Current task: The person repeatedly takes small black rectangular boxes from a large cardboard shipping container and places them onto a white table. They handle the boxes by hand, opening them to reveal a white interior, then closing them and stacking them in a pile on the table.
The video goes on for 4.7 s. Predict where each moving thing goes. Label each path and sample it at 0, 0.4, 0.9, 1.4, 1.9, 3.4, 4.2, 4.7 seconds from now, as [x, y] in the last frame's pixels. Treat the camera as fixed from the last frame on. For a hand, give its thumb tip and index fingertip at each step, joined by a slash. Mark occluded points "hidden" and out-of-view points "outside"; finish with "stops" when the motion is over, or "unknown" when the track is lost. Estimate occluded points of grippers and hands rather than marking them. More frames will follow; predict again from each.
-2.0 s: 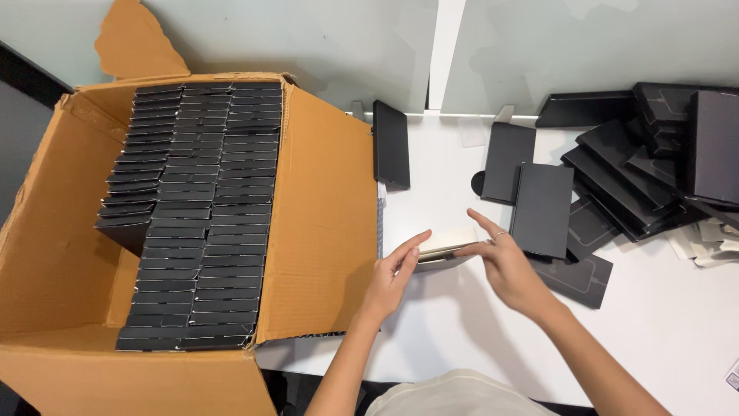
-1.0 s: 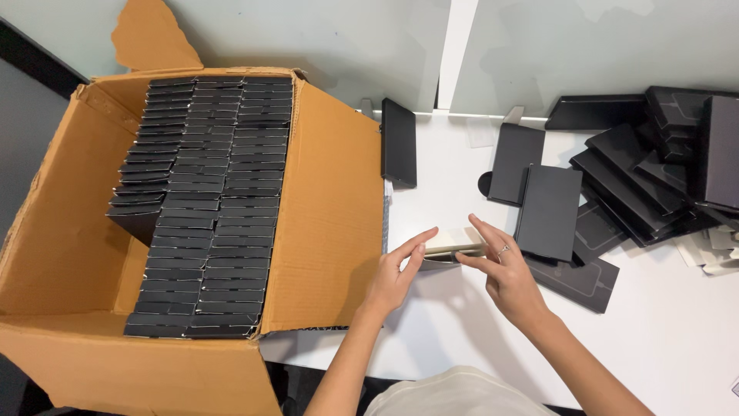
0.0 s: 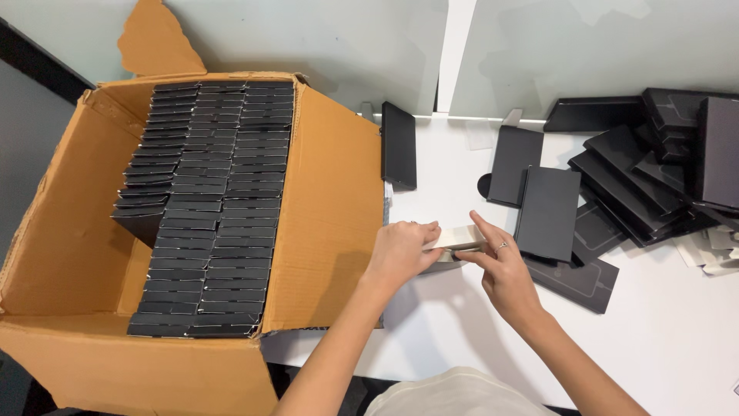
slim black box: [451, 251] [449, 251] [446, 256] [444, 257] [444, 261] [113, 227] [130, 237] [130, 237]
slim black box: [400, 146] [400, 146] [400, 146] [400, 146] [400, 146] [400, 146] [396, 149] [447, 226]
left hand: [441, 249]/[438, 233] [440, 247]/[437, 229] [419, 249]/[431, 225] [428, 249]/[425, 232] [426, 253]/[427, 242] [138, 226]/[91, 219] [200, 196]/[196, 182] [342, 222]/[338, 206]
right hand: [483, 261]/[458, 255] [486, 258]/[461, 253] [489, 242]/[480, 234] [476, 252]/[472, 236] [475, 253]/[470, 242] [310, 240]/[290, 214] [383, 196]/[381, 169] [428, 281]/[448, 268]

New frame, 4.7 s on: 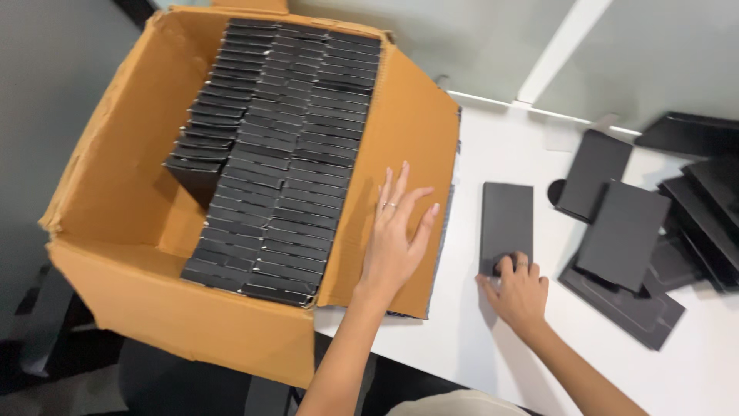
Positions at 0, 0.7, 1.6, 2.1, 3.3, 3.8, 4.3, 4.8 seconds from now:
slim black box: [507, 228] [528, 239] [524, 263] [532, 239] [528, 259] [559, 252] [543, 238] [526, 271]
left hand: [434, 212]/[429, 194] [515, 239]/[517, 212] [526, 265]/[519, 233] [490, 226]/[478, 203] [543, 267]/[546, 243] [545, 250]/[537, 228] [481, 223]/[460, 207] [530, 256]/[527, 242]
right hand: [480, 282]/[502, 271] [538, 280]/[554, 267] [559, 273]/[559, 252] [595, 263]/[593, 252] [565, 271]/[552, 248] [587, 274]/[612, 234] [623, 275]/[637, 252] [539, 283]/[542, 264]

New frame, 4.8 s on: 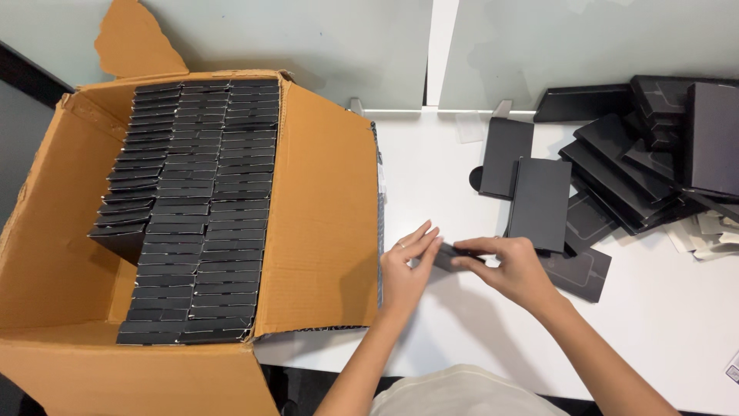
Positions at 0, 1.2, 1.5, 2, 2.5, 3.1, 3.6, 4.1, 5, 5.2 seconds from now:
left hand: [440, 241]/[438, 229] [439, 250]/[435, 246] [436, 234]/[439, 243] [441, 261]/[447, 247] [435, 258]/[446, 243] [422, 248]/[447, 236] [417, 253]/[445, 239] [425, 255]/[445, 237] [438, 251]/[439, 237] [438, 258]/[440, 242]
right hand: [458, 264]/[459, 247] [469, 240]/[456, 220] [473, 252]/[472, 230] [476, 255]/[481, 244] [484, 239]/[480, 240] [492, 253]/[466, 256] [489, 257]/[458, 246] [489, 247]/[477, 224] [477, 255]/[473, 242] [479, 259]/[474, 245]

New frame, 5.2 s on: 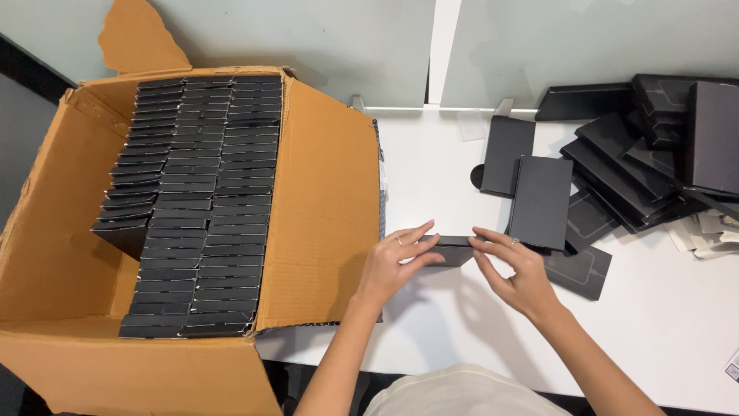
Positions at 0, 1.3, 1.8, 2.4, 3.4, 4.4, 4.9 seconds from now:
slim black box: [448, 251] [50, 252] [112, 243] [116, 253] stops
slim black box with phone outline: [573, 269] [573, 269] [573, 269] [552, 260] [451, 244] [454, 254] [447, 217]
left hand: [436, 255]/[438, 238] [116, 237]/[14, 229] [114, 222]/[91, 210] [423, 253]/[415, 226] [433, 291]/[435, 240] [449, 262]/[424, 225] [422, 231]/[415, 212]
right hand: [477, 255]/[472, 242] [316, 239]/[302, 203] [335, 243]/[325, 206] [516, 269]/[569, 233] [453, 281]/[492, 233] [485, 238]/[484, 224] [489, 245]/[502, 234]

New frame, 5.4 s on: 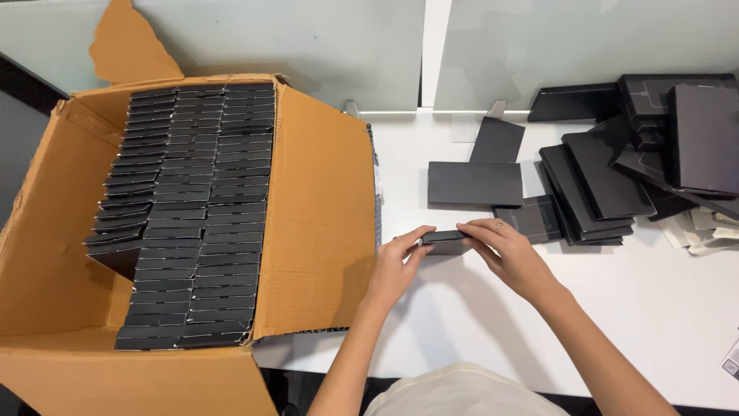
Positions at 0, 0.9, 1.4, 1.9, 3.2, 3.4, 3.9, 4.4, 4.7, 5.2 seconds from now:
left hand: [428, 247]/[432, 225] [432, 227]/[429, 222] [435, 238]/[432, 229] [426, 237]/[432, 227] [412, 228]/[429, 223] [411, 230]/[430, 228] [424, 236]/[432, 229] [430, 230]/[418, 227] [431, 235]/[433, 226] [439, 251]/[433, 236]
right hand: [465, 246]/[459, 226] [467, 240]/[471, 222] [483, 233]/[468, 223] [491, 233]/[474, 236] [461, 253]/[455, 236] [459, 252]/[460, 242] [488, 232]/[490, 205] [485, 240]/[477, 228] [479, 240]/[471, 228] [473, 248]/[470, 238]

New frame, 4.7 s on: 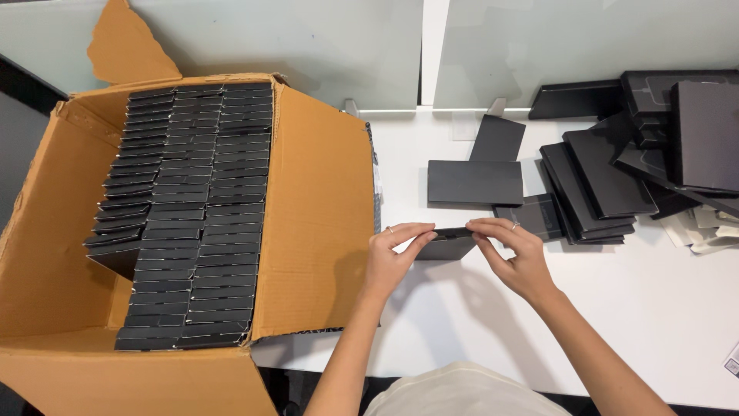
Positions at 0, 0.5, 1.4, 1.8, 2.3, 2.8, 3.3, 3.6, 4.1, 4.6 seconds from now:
slim black box with phone outline: [446, 243] [447, 243] [181, 239] outside [120, 266] [110, 271] stops
slim black box with phone outline: [529, 217] [529, 217] [529, 217] [529, 217] [529, 217] [528, 217] [482, 249] [459, 252] [453, 244] [452, 227]
left hand: [430, 235]/[432, 226] [438, 251]/[432, 235] [262, 232]/[119, 285] [56, 285]/outside [129, 260]/[106, 251] [171, 229]/[149, 209] [420, 257]/[396, 219] [419, 273]/[395, 246] [423, 251]/[401, 234] [419, 239]/[408, 218]
right hand: [478, 239]/[470, 227] [472, 247]/[469, 237] [391, 268]/[382, 246] [360, 249]/[348, 234] [339, 245]/[327, 232] [464, 246]/[478, 207] [434, 301]/[447, 262] [464, 276]/[479, 251] [494, 258]/[507, 247] [496, 233]/[499, 234]

